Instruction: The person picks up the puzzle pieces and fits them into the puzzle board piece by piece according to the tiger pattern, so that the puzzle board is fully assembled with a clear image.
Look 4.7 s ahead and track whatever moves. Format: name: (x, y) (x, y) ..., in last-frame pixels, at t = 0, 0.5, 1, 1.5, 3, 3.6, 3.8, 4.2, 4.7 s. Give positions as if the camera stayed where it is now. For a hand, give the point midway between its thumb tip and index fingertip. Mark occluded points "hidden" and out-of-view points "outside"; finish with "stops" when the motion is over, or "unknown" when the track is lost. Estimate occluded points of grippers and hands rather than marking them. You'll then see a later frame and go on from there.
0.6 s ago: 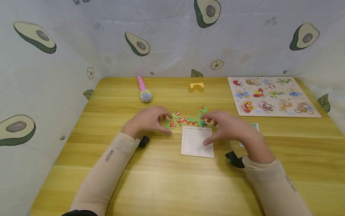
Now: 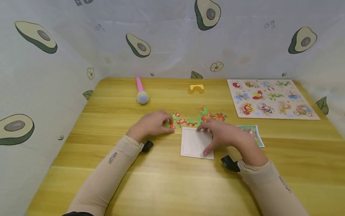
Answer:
green and orange corner puzzle piece: (170, 126) (169, 126) (169, 127) (176, 129) (187, 133) stops
left hand: (179, 129) (178, 128) (176, 128) (183, 131) (194, 137) (193, 136) (193, 136) (193, 136) (187, 126)

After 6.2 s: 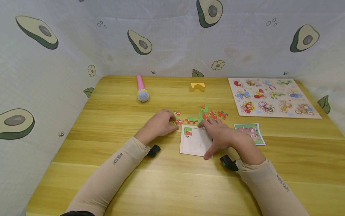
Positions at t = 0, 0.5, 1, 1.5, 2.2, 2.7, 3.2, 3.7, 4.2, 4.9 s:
orange tiger face puzzle piece: (178, 122) (178, 122) (182, 122) (186, 132) (188, 136) (188, 137) stops
left hand: (183, 126) (183, 125) (185, 125) (189, 132) (191, 138) (192, 140) stops

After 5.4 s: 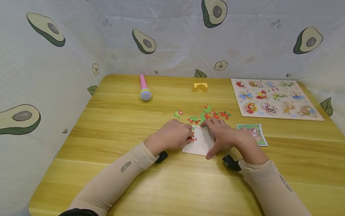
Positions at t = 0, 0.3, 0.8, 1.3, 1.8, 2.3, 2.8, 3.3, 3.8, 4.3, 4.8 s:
right hand: (209, 142) (209, 142) (208, 141) (209, 141) (209, 141) (208, 140) (207, 141) (208, 141) (214, 120) (215, 108) (213, 109)

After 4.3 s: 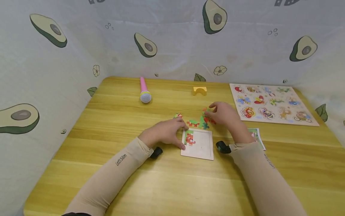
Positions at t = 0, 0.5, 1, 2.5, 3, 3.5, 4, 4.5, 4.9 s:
mostly green edge puzzle piece: (206, 111) (207, 111) (206, 111) (205, 120) (199, 133) stops
right hand: (215, 111) (213, 112) (212, 112) (211, 123) (207, 134) (204, 136) (203, 136) stops

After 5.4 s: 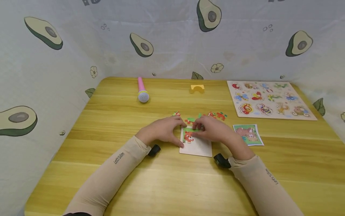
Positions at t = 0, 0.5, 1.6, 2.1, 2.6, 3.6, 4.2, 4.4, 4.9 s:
green, white and orange puzzle piece: (176, 114) (176, 114) (175, 117) (176, 122) (176, 122) (174, 122) (175, 122) (174, 122) (180, 131)
left hand: (192, 137) (186, 125) (182, 119) (182, 123) (183, 123) (182, 123) (182, 124) (181, 124) (187, 132)
right hand: (199, 133) (206, 137) (203, 138) stops

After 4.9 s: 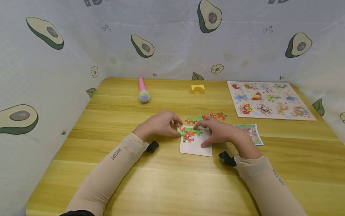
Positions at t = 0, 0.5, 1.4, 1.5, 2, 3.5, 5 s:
green, white and orange puzzle piece: (181, 130) (186, 141) (187, 144) stops
left hand: (187, 132) (192, 143) (193, 147) (193, 147) (193, 146) (193, 145) (195, 148)

